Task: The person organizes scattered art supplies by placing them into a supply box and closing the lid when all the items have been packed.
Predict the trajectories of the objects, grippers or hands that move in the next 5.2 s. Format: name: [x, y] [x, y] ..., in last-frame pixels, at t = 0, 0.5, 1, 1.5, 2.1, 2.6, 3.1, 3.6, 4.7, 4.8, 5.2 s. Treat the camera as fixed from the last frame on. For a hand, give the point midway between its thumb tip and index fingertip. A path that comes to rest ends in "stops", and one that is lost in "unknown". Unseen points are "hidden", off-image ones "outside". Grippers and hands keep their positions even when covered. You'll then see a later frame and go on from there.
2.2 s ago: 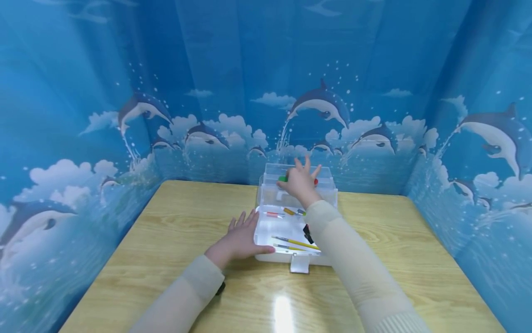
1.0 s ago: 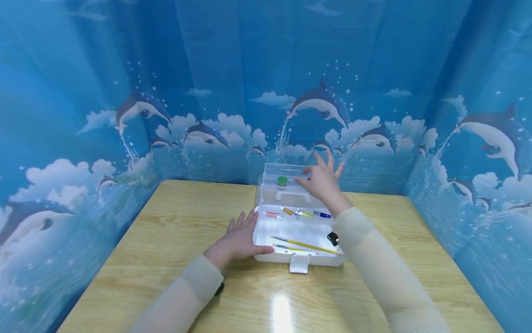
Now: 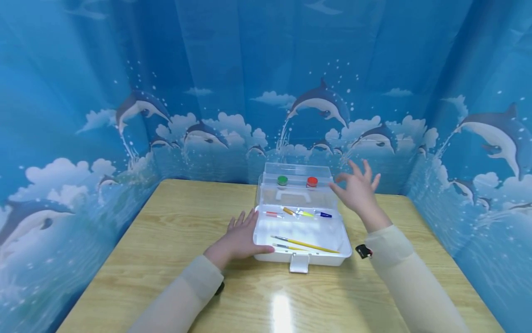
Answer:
right hand: [333, 184] [344, 190] [345, 197] [341, 202] [338, 204] [336, 203] [335, 204] [335, 203] [336, 196] stops

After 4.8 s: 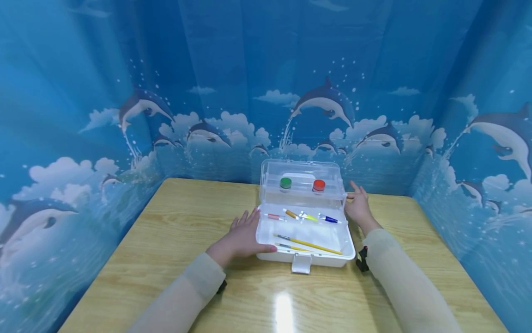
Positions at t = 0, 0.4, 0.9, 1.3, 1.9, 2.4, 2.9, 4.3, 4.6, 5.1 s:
right hand: [340, 197] [344, 196] [344, 196] [347, 196] [348, 198] [347, 198] [351, 194] [353, 204] [353, 207] [354, 213]

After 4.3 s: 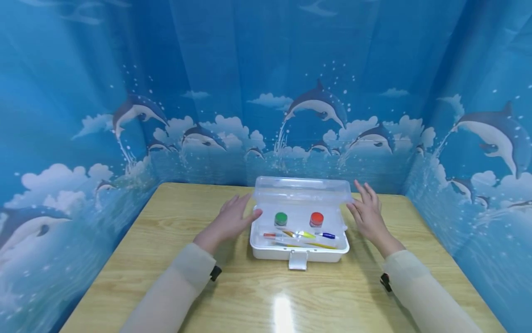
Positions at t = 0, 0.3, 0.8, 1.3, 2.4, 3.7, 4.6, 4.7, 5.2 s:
right hand: [347, 203] [347, 207] [348, 212] [348, 220] [345, 226] unknown

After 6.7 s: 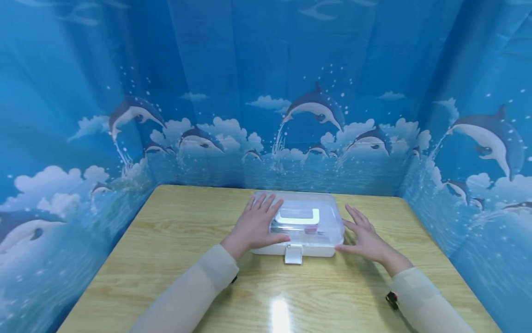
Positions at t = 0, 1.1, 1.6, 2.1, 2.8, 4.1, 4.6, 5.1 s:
right hand: [337, 234] [319, 247] [305, 256] [302, 258] [301, 261] [301, 266] [304, 257] [302, 249]

